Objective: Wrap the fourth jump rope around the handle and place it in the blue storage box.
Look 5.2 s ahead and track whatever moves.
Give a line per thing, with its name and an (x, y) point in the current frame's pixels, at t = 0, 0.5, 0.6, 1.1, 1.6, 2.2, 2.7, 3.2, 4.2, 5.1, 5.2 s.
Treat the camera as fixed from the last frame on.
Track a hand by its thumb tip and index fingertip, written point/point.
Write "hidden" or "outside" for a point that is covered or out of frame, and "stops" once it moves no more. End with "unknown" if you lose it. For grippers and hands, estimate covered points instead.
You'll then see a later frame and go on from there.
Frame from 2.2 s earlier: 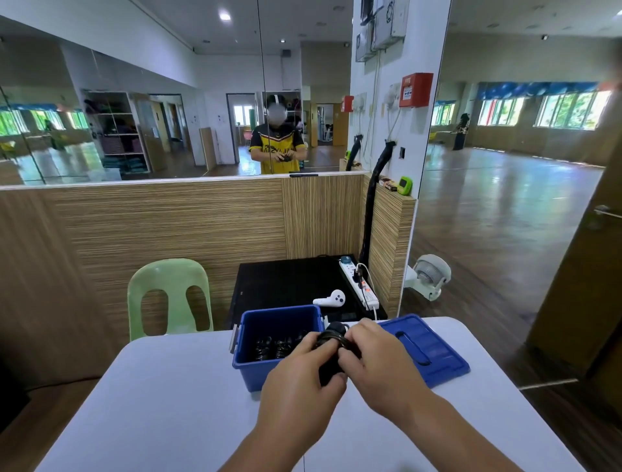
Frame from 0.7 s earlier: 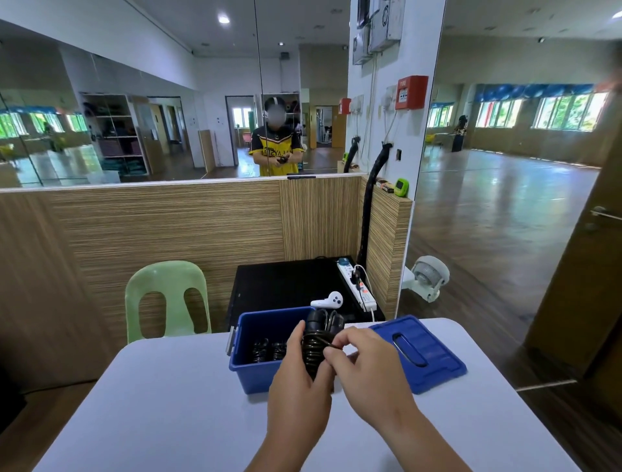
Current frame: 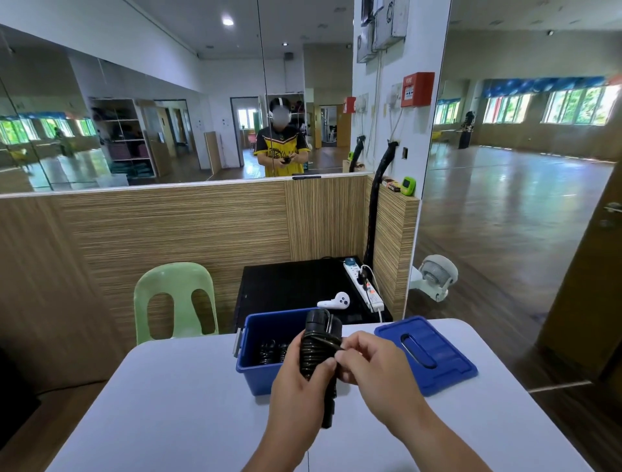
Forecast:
black jump rope with green-ringed handles: (320, 358) (327, 355) (327, 358) (335, 360) (320, 363) (312, 362) (312, 362) (300, 375) (296, 375) (303, 378) (303, 378)
blue plastic storage box: (275, 352) (275, 352) (275, 352) (275, 352) (275, 352) (275, 352) (283, 346) (286, 348) (288, 355) (292, 358) (293, 359)
left hand: (330, 361)/(321, 330) (319, 341)/(321, 324) (325, 341)/(325, 327) (336, 349)/(345, 335) (310, 349)/(317, 344) (237, 350)/(235, 350) (244, 361)/(237, 371) (243, 372)/(240, 376) (242, 372)/(240, 377) (242, 362)/(242, 368) (241, 361)/(243, 366)
right hand: (341, 355)/(339, 364) (342, 354)/(336, 355) (341, 358)/(334, 356) (350, 358)/(346, 351) (332, 358)/(328, 352) (291, 339)/(290, 341) (290, 335)/(291, 340) (285, 344)/(290, 348) (278, 343)/(294, 344) (326, 354)/(326, 354) (327, 355)/(326, 355)

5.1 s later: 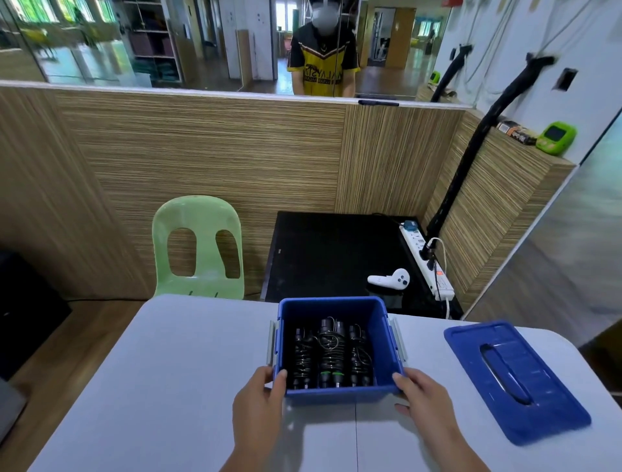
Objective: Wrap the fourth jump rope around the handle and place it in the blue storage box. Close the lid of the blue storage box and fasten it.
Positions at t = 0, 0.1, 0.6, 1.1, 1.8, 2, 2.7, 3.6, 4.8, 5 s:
blue plastic storage box: (336, 350) (338, 351) (346, 363) (363, 395) (366, 438) (364, 437) (368, 453) stops
blue box lid with black handle: (514, 378) (514, 378) (514, 378) (514, 378) (514, 378) (514, 378) (514, 378) (511, 379) (508, 372) (516, 350)
left hand: (281, 372)/(281, 379) (281, 371)/(282, 377) (288, 381)/(290, 392) (301, 437)/(309, 443) outside outside (476, 387)/(473, 392) (471, 374)/(469, 372) (468, 367)/(465, 371) (475, 346)/(477, 350)
right hand: (396, 377)/(394, 375) (397, 379)/(395, 376) (412, 403)/(409, 402) (444, 461)/(442, 470) outside outside outside (534, 417)/(551, 408) (580, 414)/(578, 411) (592, 395)/(591, 386)

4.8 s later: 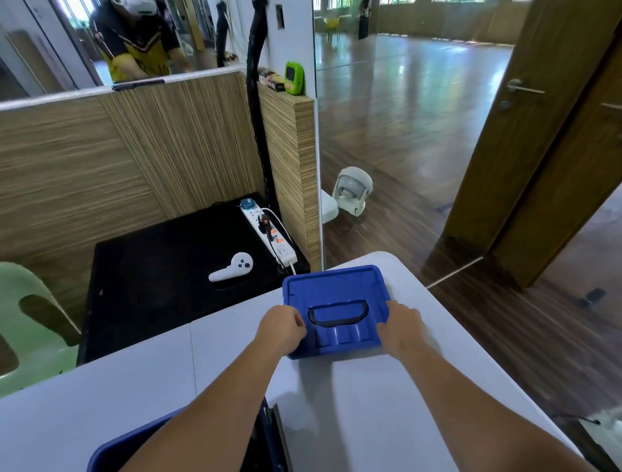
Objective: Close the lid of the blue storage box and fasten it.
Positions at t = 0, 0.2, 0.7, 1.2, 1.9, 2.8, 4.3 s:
blue box lid with black handle: (337, 309) (328, 290) (225, 268) (87, 425) outside outside outside
left hand: (295, 326)/(297, 331) (281, 308)/(286, 310) (153, 320)/(162, 319) outside outside outside outside
right hand: (386, 319)/(386, 317) (379, 302)/(382, 293) (302, 300)/(313, 256) (209, 449)/(222, 374) outside/(253, 466) outside outside/(145, 462)

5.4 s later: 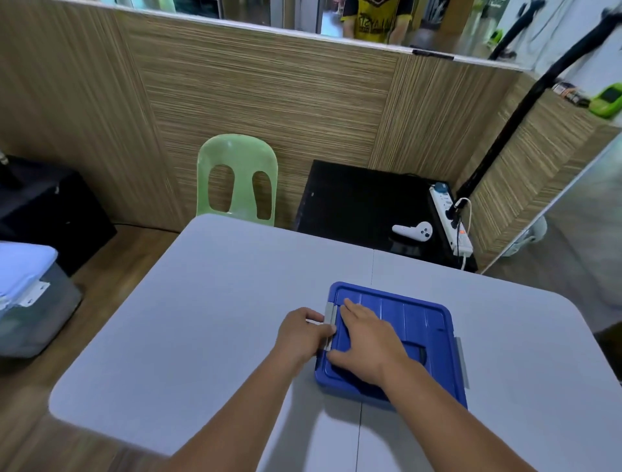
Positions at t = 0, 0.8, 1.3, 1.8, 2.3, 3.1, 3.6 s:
blue plastic storage box: (374, 392) (374, 392) (374, 392) (374, 392) (374, 392) (378, 393) (377, 364)
blue box lid with black handle: (392, 346) (392, 344) (397, 347) (397, 346) (398, 346) (398, 348) (397, 316)
left hand: (335, 328)/(324, 324) (401, 341)/(390, 314) (441, 387)/(434, 323) (442, 387)/(435, 324) (441, 378)/(436, 324) (374, 392)/(343, 312) (375, 353)/(345, 286)
right hand: (327, 349)/(342, 301) (410, 351)/(415, 323) (459, 368)/(447, 366) (447, 355)/(437, 358) (444, 349)/(453, 346) (418, 412)/(449, 351) (412, 369)/(442, 315)

